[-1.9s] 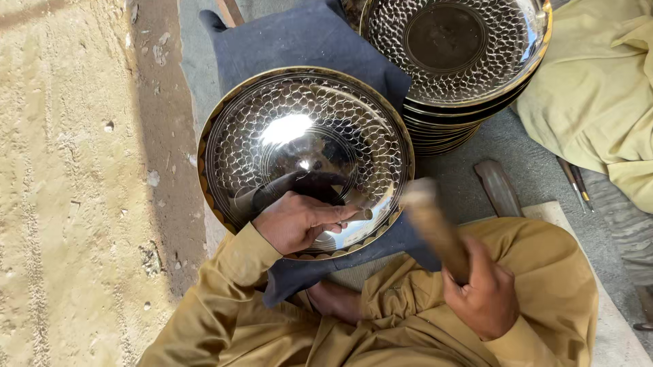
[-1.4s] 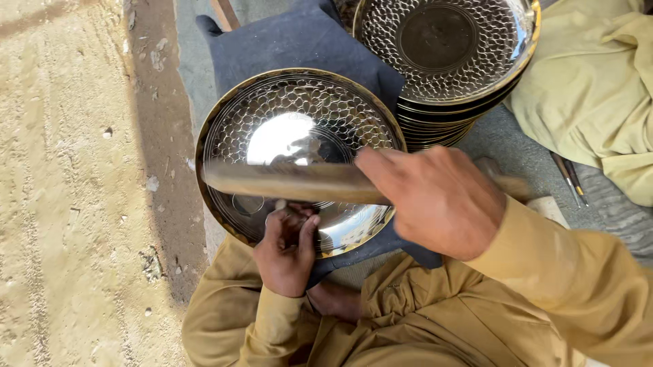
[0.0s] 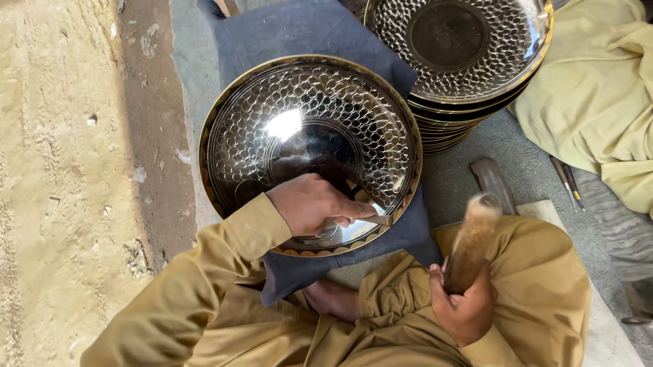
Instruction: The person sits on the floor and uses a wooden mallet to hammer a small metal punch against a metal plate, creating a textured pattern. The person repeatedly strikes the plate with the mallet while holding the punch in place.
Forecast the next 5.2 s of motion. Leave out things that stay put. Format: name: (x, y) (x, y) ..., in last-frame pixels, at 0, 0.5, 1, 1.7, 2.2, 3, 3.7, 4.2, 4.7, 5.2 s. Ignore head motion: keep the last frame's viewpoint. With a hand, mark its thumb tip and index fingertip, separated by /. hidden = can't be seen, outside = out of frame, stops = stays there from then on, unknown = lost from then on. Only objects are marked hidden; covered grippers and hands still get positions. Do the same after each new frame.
wooden mallet stick: (470, 248) (420, 211) (383, 181) (415, 156) (411, 209) (399, 147) (413, 204) (343, 166) (365, 145) (432, 157)
small metal punch: (371, 218) (341, 198) (294, 208) (294, 216) (326, 202) (303, 194) (331, 204) (297, 205) (286, 215) (305, 213)
left hand: (336, 218)/(377, 210) (319, 216)/(345, 192) (314, 208)/(297, 207) (315, 210)/(295, 202) (333, 212)/(330, 195) (315, 219)/(312, 189) (335, 219)/(345, 193) (321, 218)/(309, 206) (316, 217)/(297, 212) (326, 217)/(313, 203)
right hand: (428, 271)/(444, 250) (440, 249)/(451, 221) (399, 187)/(381, 159) (380, 169)/(375, 149) (448, 232)/(449, 200) (401, 192)/(416, 157) (451, 235)/(448, 198) (401, 187)/(376, 156) (356, 150)/(346, 124) (399, 163)/(392, 148)

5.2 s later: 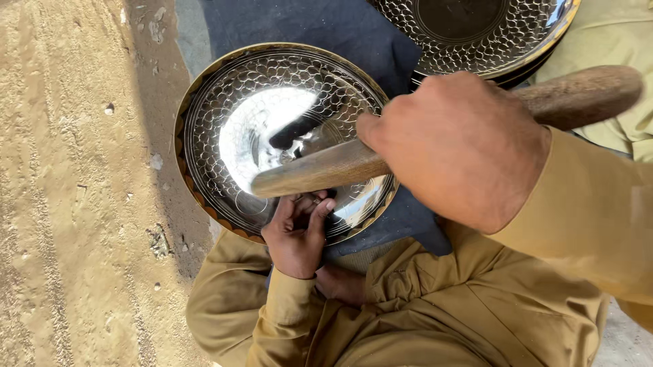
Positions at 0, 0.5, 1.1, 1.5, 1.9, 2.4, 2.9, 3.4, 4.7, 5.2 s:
wooden mallet stick: (434, 140) (414, 201) (438, 210) (440, 232) (412, 198) (309, 153) (364, 144) (388, 143) (421, 235) (436, 228)
small metal punch: (306, 201) (347, 198) (356, 188) (369, 212) (335, 197) (283, 204) (277, 216) (297, 196) (366, 216) (379, 207)
left hand: (328, 204)/(314, 190) (340, 211)/(354, 185) (343, 213)/(361, 190) (332, 219)/(369, 202) (325, 212)/(339, 183) (311, 206)/(295, 202) (306, 211)/(280, 202) (324, 202)/(306, 199) (348, 216)/(380, 206) (354, 213)/(385, 201)
right hand: (397, 147)/(389, 131) (449, 235)/(458, 207) (433, 250)/(452, 233) (443, 250)/(461, 231) (450, 226)/(452, 197) (354, 159)/(345, 141) (301, 146)/(289, 121) (424, 145)/(409, 124) (441, 258)/(453, 237) (453, 252)/(469, 230)

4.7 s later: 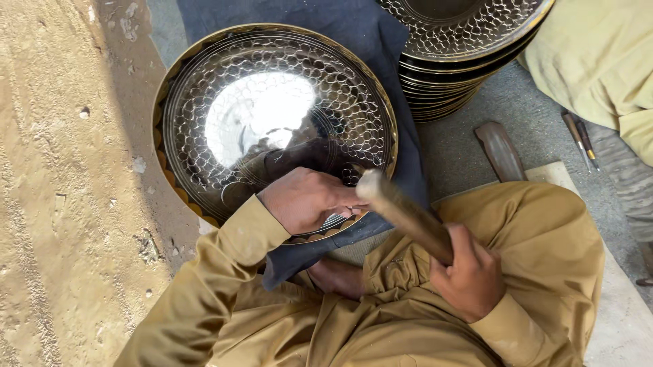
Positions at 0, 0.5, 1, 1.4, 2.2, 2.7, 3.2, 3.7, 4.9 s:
wooden mallet stick: (413, 221) (428, 213) (400, 117) (416, 112) (463, 113) (442, 155) (415, 120) (440, 157) (445, 136)
small metal punch: (356, 205) (369, 195) (273, 177) (269, 161) (356, 153) (346, 153) (307, 169) (318, 177) (321, 144)
shiny patterned metal plate with gold rim: (276, 134) (276, 134) (276, 134) (313, 124) (296, 120) stops
left hand: (338, 205)/(370, 194) (344, 202)/(375, 188) (287, 190)/(279, 166) (284, 170)/(272, 146) (332, 172)/(356, 138) (329, 172)/(343, 137) (324, 186)/(306, 157) (329, 187)/(324, 160) (336, 176)/(331, 133)
right hand: (433, 243)/(445, 221) (446, 237)/(461, 213) (411, 169)/(426, 141) (398, 175)/(416, 148) (484, 194)/(485, 140) (476, 200)/(486, 158) (461, 159)/(450, 109) (476, 176)/(451, 131) (439, 204)/(463, 167)

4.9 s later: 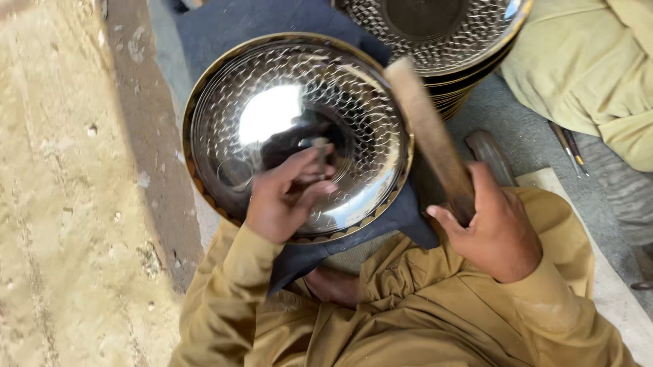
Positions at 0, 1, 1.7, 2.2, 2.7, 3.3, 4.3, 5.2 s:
wooden mallet stick: (437, 148) (461, 210) (390, 154) (466, 173) (458, 221) (449, 204) (399, 149) (448, 228)
small metal punch: (320, 158) (378, 190) (316, 174) (357, 177) (387, 208) (365, 180) (287, 182) (376, 207)
left hand: (335, 188)/(330, 148) (339, 194)/(380, 177) (329, 186)/(321, 163) (349, 197)/(362, 167) (358, 207)/(393, 200) (339, 198)/(366, 173) (322, 193)/(311, 182) (336, 200)/(379, 198)
right hand: (434, 212)/(456, 176) (433, 239)/(456, 217) (475, 202)/(456, 159) (471, 235)/(480, 189) (428, 243)/(449, 225) (446, 231)/(472, 210) (448, 160)/(423, 125) (430, 250)/(447, 223)

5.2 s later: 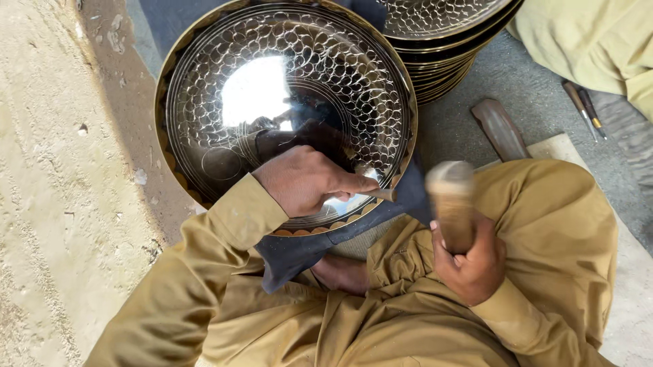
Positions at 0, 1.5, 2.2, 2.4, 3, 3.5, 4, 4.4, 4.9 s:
wooden mallet stick: (454, 211) (416, 139) (411, 212) (423, 188) (354, 143) (417, 173) (411, 216) (451, 214) (412, 155)
small metal punch: (377, 193) (312, 171) (362, 196) (353, 180) (284, 189) (321, 182) (365, 201) (364, 195) (306, 179)
left hand: (333, 187)/(379, 183) (325, 188)/(319, 163) (331, 199)/(368, 187) (328, 197)/(354, 172) (315, 196)/(301, 191) (325, 196)/(323, 162) (340, 206)/(375, 194) (336, 205)/(373, 185) (324, 199)/(313, 173)
right hand: (436, 235)/(453, 205) (478, 170)/(454, 109) (435, 244)/(452, 208) (452, 231)/(462, 187) (425, 152)/(386, 129) (477, 203)/(450, 139) (431, 251)/(446, 216) (441, 241)/(468, 225) (456, 168)/(421, 127)

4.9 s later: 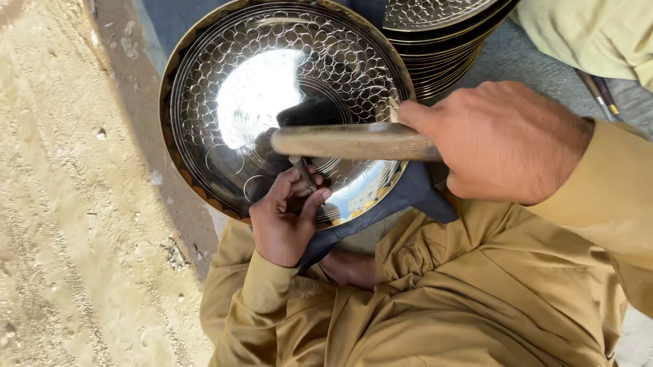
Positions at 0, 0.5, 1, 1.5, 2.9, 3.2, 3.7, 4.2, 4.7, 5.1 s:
wooden mallet stick: (408, 143) (433, 113) (416, 193) (428, 201) (366, 100) (394, 108) (439, 90) (440, 106) (461, 153) (469, 158)
small metal punch: (304, 173) (323, 170) (359, 190) (369, 196) (252, 190) (282, 170) (338, 137) (346, 137) (384, 142) (382, 137)
shiny patterned metal plate with gold rim: (288, 114) (288, 114) (288, 114) (288, 114) (275, 121) (269, 127) (238, 123) stops
left hand: (323, 193)/(311, 168) (325, 197)/(327, 163) (338, 205)/(363, 183) (344, 211)/(371, 193) (287, 202)/(265, 181) (304, 185)/(278, 158) (345, 159)/(337, 117) (336, 160)/(338, 123) (358, 163)/(379, 132) (364, 167)/(385, 138)
right hand: (453, 153)/(415, 114) (471, 177)/(464, 124) (440, 229)/(451, 196) (436, 231)/(452, 210) (404, 127)/(387, 81) (398, 164)/(412, 122) (457, 162)/(482, 106) (509, 129)/(487, 74) (489, 188)/(502, 155) (465, 203)/(484, 184)

